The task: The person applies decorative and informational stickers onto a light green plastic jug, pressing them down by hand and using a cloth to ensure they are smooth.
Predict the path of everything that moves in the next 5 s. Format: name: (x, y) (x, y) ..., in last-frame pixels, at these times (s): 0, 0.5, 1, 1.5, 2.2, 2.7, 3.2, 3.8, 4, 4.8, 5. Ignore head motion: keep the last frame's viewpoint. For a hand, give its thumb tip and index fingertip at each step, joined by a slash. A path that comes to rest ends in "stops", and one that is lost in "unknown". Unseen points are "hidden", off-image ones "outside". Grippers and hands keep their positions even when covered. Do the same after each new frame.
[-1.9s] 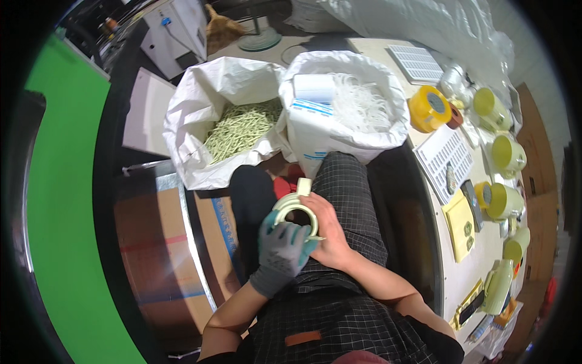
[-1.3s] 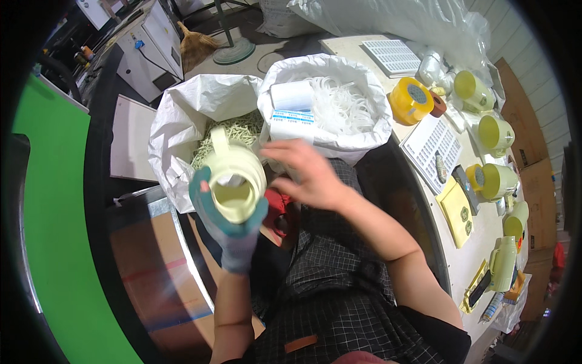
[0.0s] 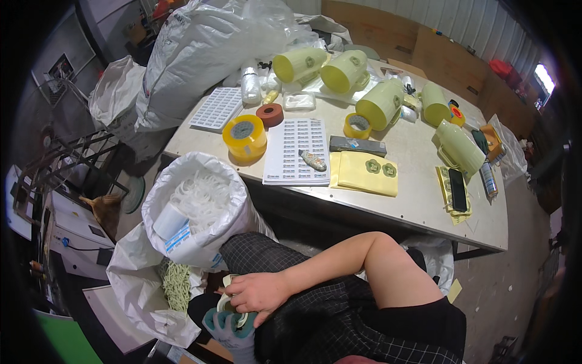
light green plastic jug: (233, 300) (233, 295) (237, 294) (243, 300) (248, 304) (248, 304) (258, 302) (267, 304) (267, 304) (252, 299) (269, 311)
roll of blue and white labels: (175, 231) (175, 231) (175, 231) (175, 231) (192, 243) (188, 245) (177, 233) stops
blue and white barcode sticker: hidden hidden hidden hidden (227, 267) (225, 268) (233, 294) (231, 318) (230, 319) hidden hidden
left hand: (252, 313)/(235, 312) (240, 312)/(225, 307) (240, 315)/(227, 306) (236, 308)/(225, 297) (209, 284)/(201, 277) (221, 277)/(212, 273) (232, 304)/(226, 302) (223, 329)/(221, 326) (223, 329)/(221, 326) (243, 333)/(250, 325) (262, 342)/(256, 339)
right hand: (258, 322)/(245, 307) (256, 323)/(245, 311) (257, 324)/(247, 311) (267, 322)/(257, 311) (229, 269)/(225, 269) (227, 268)/(222, 270) (288, 273)/(287, 276) (321, 320)/(286, 283) (322, 319)/(284, 287) (267, 300)/(236, 256) (226, 292)/(226, 274)

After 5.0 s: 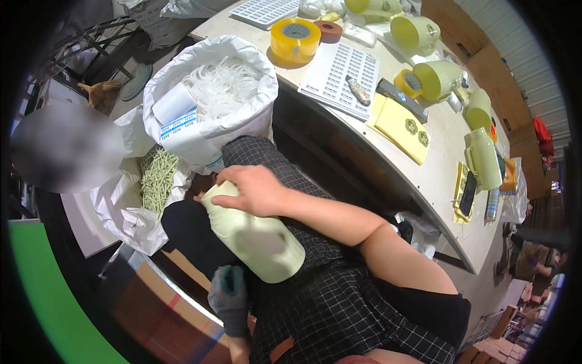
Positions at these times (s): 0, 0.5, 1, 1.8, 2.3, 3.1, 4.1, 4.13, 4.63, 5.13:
light green plastic jug: (255, 235) (241, 221) (237, 221) (237, 221) (238, 216) (250, 225) (241, 223) (238, 225) (236, 229) (234, 197)
small blade with cloth-wrapped handle: (358, 90) (353, 88) (334, 91) (326, 88) (272, 155) (241, 197) (251, 207) (250, 213) (358, 160) (421, 130)
clear brand logo sticker: hidden hidden hidden hidden (247, 170) (220, 218) (219, 215) (219, 215) hidden hidden
left hand: (237, 268)/(230, 264) (271, 214)/(259, 188) (321, 137)/(318, 110) (324, 140)/(318, 118) (278, 221)/(265, 205) (262, 249)/(260, 247) (203, 212)/(184, 198) (194, 202)/(173, 189) (198, 179)/(181, 167) (405, 137)/(401, 120)
right hand: (217, 201)/(220, 179) (345, 93)/(349, 85) (330, 91)/(336, 92) (316, 91)/(330, 93) (263, 169)/(273, 160) (242, 210)/(248, 192) (245, 217)/(250, 191) (242, 223)/(247, 194) (356, 155)/(353, 157) (414, 125)/(419, 128)

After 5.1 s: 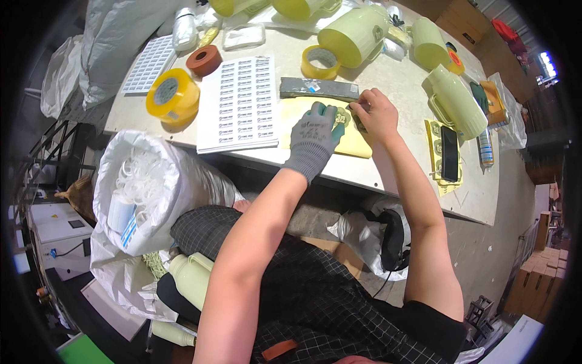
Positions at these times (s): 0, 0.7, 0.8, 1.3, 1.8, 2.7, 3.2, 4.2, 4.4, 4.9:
light green plastic jug: (193, 277) (193, 277) (193, 277) (193, 277) (203, 291) (209, 291) (206, 291) (331, 7) (269, 28) (269, 28)
small blade with cloth-wrapped handle: (362, 108) (359, 105) (358, 105) (361, 130) (184, 272) (168, 320) (158, 310) outside hidden hidden
green flower sticker: (341, 117) (341, 117) (341, 117) (344, 148) (233, 244) (216, 285) (213, 284) hidden hidden hidden
left hand: (342, 130)/(331, 110) (341, 130)/(329, 104) (340, 130)/(328, 104) (342, 139)/(330, 108) (291, 286)/(269, 264) (252, 303)/(221, 297) (243, 307)/(219, 299) (251, 286)/(232, 277) (258, 287)/(234, 277) (191, 313)/(184, 322)
right hand: (353, 105)/(361, 105) (349, 107)/(359, 104) (348, 107)/(359, 104) (347, 135)/(366, 127) (225, 237)/(234, 219) (203, 287)/(198, 269) (200, 275)/(190, 255) (345, 2)/outside (301, 28)/(321, 14) (257, 195)/(245, 176)

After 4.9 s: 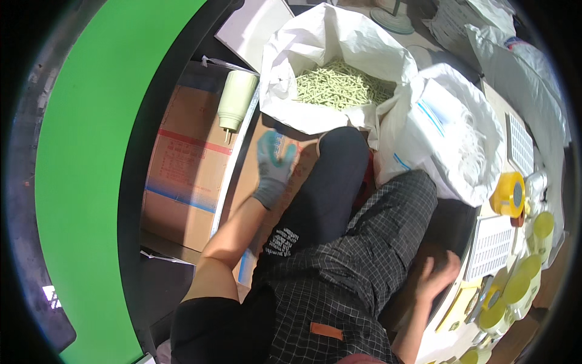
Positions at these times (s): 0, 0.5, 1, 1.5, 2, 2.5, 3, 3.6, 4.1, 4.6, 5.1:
light green plastic jug: (236, 100) (233, 96) (289, 86) (369, 211) (371, 213) (362, 215) (365, 95) (387, 226) (389, 223) (388, 203) (390, 197)
thin green plastic stick: (227, 136) (247, 144) (282, 158) (350, 189) (338, 252) (333, 247) hidden hidden hidden hidden hidden
left hand: (299, 145)/(282, 130) (241, 113)/(219, 115) (265, 128)/(243, 107) (337, 227)/(334, 152) (350, 240)/(350, 226) (335, 242)/(342, 227) (368, 138)/(334, 71) (380, 268)/(399, 229) (377, 260)/(398, 221) (368, 226)/(378, 208) (365, 210)/(374, 187)
right hand: (434, 260)/(453, 255) (397, 246)/(411, 237) (371, 231)/(393, 212) (336, 226)/(377, 186) (338, 232)/(369, 198) (335, 237)/(362, 201) (357, 126)/(375, 83) (471, 158)/(470, 153) (466, 147)/(466, 148) (374, 234)/(390, 217) (351, 223)/(366, 211)

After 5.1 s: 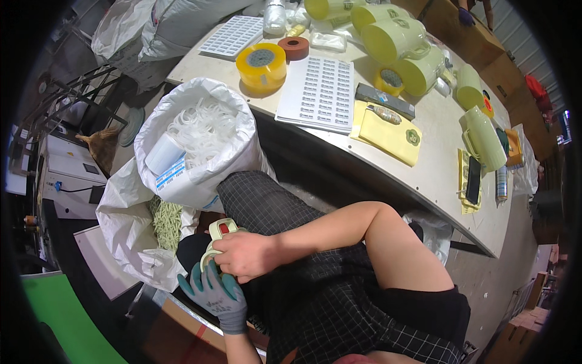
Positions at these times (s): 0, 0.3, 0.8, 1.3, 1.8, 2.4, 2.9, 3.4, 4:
light green plastic jug: (221, 244) (223, 242) (229, 257) (229, 257) (229, 257) (251, 258) (249, 260) (250, 263) (272, 268)
roll of blue and white labels: (167, 164) (167, 164) (167, 164) (179, 187) (179, 185) (168, 170) stops
blue and white barcode sticker: hidden hidden hidden (204, 232) (225, 244) (256, 260) (213, 272) (208, 266) (231, 281)
left hand: (227, 271)/(209, 260) (215, 261)/(204, 254) (196, 222)/(168, 210) (203, 239)/(188, 224) (201, 239)/(195, 237) (251, 269)/(243, 265) (210, 279)/(209, 278) (218, 287)/(193, 282) (267, 295)/(225, 287)
right hand: (240, 281)/(232, 267) (240, 278)/(235, 262) (238, 243)/(231, 225) (210, 226)/(203, 219) (204, 216)/(200, 213) (299, 261)/(289, 236) (310, 281)/(278, 235) (304, 274)/(269, 224) (326, 273)/(295, 234)

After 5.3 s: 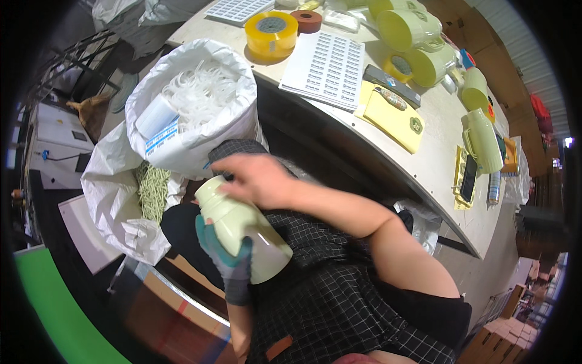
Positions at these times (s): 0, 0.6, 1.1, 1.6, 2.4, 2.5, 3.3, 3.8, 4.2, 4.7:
light green plastic jug: (242, 229) (228, 223) (228, 223) (228, 223) (228, 223) (228, 223) (238, 223) (248, 227) stops
small blade with cloth-wrapped handle: (392, 98) (390, 97) (368, 56) (368, 56) (375, 49) (384, 45) (294, 137) (247, 219) (246, 221) (245, 224)
clear brand logo sticker: hidden hidden (360, 52) (360, 52) (365, 48) (375, 40) (264, 140) (232, 224) stops
left hand: (244, 240)/(209, 220) (329, 142)/(324, 100) (342, 135)/(340, 98) unknown
right hand: (228, 179)/(227, 162) (389, 101)/(391, 93) (365, 58)/(369, 55) (366, 58)/(368, 54) (374, 49)/(373, 44) (382, 48)/(381, 44) (293, 142)/(269, 137) (252, 224)/(233, 220) (252, 226)/(232, 222) (252, 227)/(231, 225)

